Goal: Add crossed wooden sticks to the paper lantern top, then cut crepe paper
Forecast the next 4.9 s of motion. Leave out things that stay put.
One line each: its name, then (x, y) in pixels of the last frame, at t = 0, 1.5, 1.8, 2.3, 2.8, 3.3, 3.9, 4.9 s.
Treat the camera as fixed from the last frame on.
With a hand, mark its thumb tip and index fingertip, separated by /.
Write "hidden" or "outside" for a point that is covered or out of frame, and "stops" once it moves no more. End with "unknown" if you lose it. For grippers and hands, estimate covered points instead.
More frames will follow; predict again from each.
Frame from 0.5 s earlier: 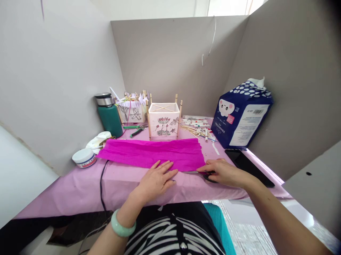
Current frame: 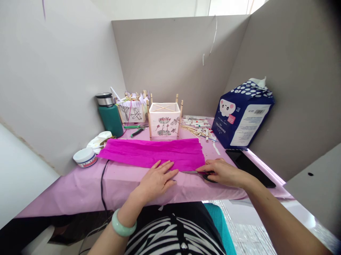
left hand: (175, 181)/(179, 171) (168, 182)/(170, 169) unknown

